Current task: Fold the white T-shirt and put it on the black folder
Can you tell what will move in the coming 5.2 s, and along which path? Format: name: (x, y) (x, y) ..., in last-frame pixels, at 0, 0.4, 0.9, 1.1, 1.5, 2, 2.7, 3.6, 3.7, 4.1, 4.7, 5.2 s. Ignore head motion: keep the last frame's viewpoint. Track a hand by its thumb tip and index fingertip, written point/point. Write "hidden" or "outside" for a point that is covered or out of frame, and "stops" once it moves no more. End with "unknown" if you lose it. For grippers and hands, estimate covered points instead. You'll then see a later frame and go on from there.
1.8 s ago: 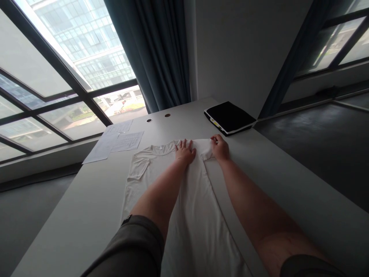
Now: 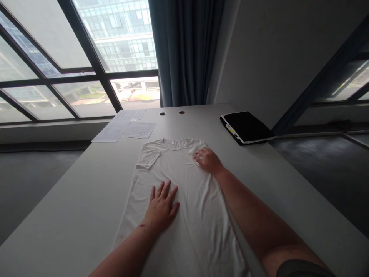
right hand: (195, 158)/(194, 154) (192, 158)/(189, 153) (192, 156)/(188, 148) (191, 158)/(187, 148) (187, 164)/(185, 153) (196, 156)/(200, 148) (194, 157)/(195, 148) (195, 153)/(196, 145) (198, 151)/(198, 145) (208, 191)/(203, 179) (228, 233)/(219, 213) (231, 242)/(222, 219)

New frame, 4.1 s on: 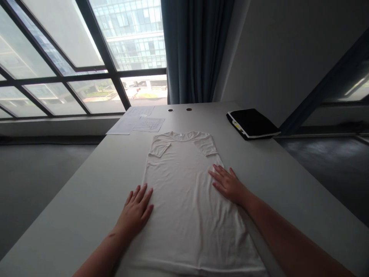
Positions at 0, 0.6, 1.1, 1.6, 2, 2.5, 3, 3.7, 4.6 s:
white T-shirt: (184, 182) (184, 182) (184, 182) (184, 182) (184, 182) (186, 184) (186, 185) (185, 187) (184, 196)
left hand: (149, 202)/(152, 187) (139, 225)/(142, 206) (130, 240)/(132, 218) (127, 240)/(131, 220) (127, 242)/(132, 223) (127, 243)/(132, 224) (127, 244)/(132, 225) (126, 248)/(131, 227) (165, 228)/(172, 210)
right hand: (214, 180)/(209, 169) (232, 216)/(224, 199) (235, 223)/(227, 203) (228, 192)/(223, 179) (219, 161)/(217, 155) (221, 156)/(220, 153) (221, 152)/(221, 152) (222, 159)/(221, 152) (229, 203)/(225, 187)

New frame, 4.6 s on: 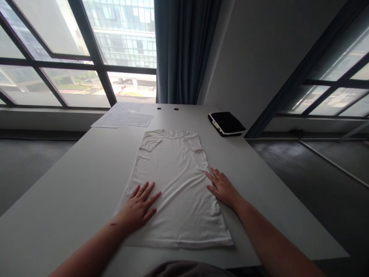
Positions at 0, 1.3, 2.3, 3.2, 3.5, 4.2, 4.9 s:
white T-shirt: (172, 177) (172, 177) (166, 185) (171, 186) (178, 184) (182, 181) (180, 173)
left hand: (154, 208)/(161, 193) (130, 220)/(131, 203) (116, 219)/(116, 226) (115, 236)/(121, 229) (124, 238)/(133, 231) (157, 220)/(163, 202) (161, 205)/(163, 187)
right hand: (209, 186)/(206, 174) (200, 212)/(193, 197) (144, 140)/(146, 138) (158, 130)/(159, 131) (168, 132)/(168, 133) (169, 140)/(171, 135) (166, 135)/(167, 130)

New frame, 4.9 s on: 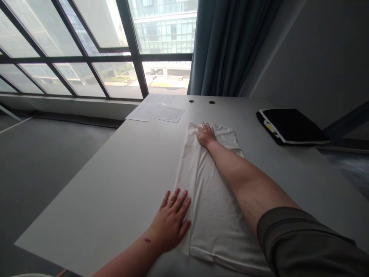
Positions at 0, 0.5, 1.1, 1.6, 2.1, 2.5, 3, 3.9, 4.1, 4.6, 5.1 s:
white T-shirt: (210, 183) (210, 183) (210, 183) (210, 183) (210, 183) (211, 183) (208, 184) (205, 183) (205, 182) (204, 181) (202, 180)
left hand: (188, 220)/(191, 198) (188, 218)/(191, 197) (198, 229)/(200, 203) (212, 236)/(218, 213) (279, 259)/(287, 255) (275, 262)/(278, 259) (255, 263)/(260, 264) (205, 254)/(207, 248) (201, 248)/(205, 244) (208, 243)/(202, 240) (206, 247)/(202, 245)
right hand: (197, 133)/(198, 126) (230, 207)/(225, 188) (236, 219)/(230, 199) (253, 177)/(247, 168) unknown

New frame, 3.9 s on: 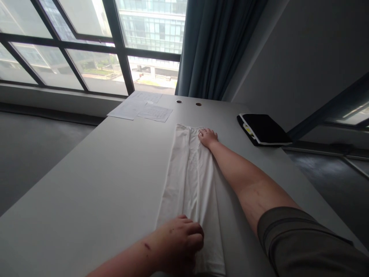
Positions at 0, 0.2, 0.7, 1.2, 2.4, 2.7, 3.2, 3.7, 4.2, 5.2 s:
white T-shirt: (191, 183) (192, 182) (191, 182) (189, 180) (188, 185) (189, 184) (189, 184) (189, 184) (190, 185) (193, 200)
left hand: (191, 257)/(193, 251) (188, 251)/(192, 247) (194, 245)/(189, 242) (192, 249)/(188, 247) (167, 254)/(167, 251) (170, 254)/(169, 249) (172, 255)/(172, 251) (151, 245)/(157, 241) (152, 241)/(163, 237) (158, 250)/(162, 240)
right hand: (199, 134)/(200, 130) (198, 134)/(200, 131) (199, 132)/(199, 130) (192, 165)/(196, 155) (218, 272)/(211, 270) (216, 267)/(210, 261) (213, 264)/(212, 265) (224, 261)/(217, 257) (219, 256)/(211, 254) outside/(226, 270)

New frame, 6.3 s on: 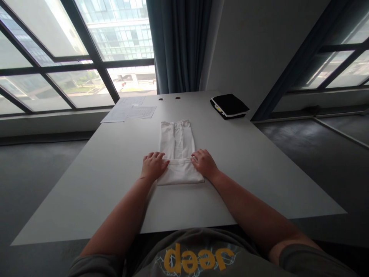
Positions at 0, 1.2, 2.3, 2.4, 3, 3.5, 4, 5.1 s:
left hand: (168, 161)/(165, 157) (165, 165)/(166, 163) (174, 163)/(170, 157) (175, 163)/(170, 158) (170, 164)/(175, 157) (174, 166)/(175, 157) (176, 173)/(175, 162) (162, 188)/(163, 173)
right hand: (192, 158)/(192, 157) (186, 165)/(186, 161) (186, 165)/(182, 159) (185, 165)/(182, 159) (187, 165)/(181, 159) (185, 169)/(183, 163) (185, 175)/(181, 163) (197, 188)/(197, 168)

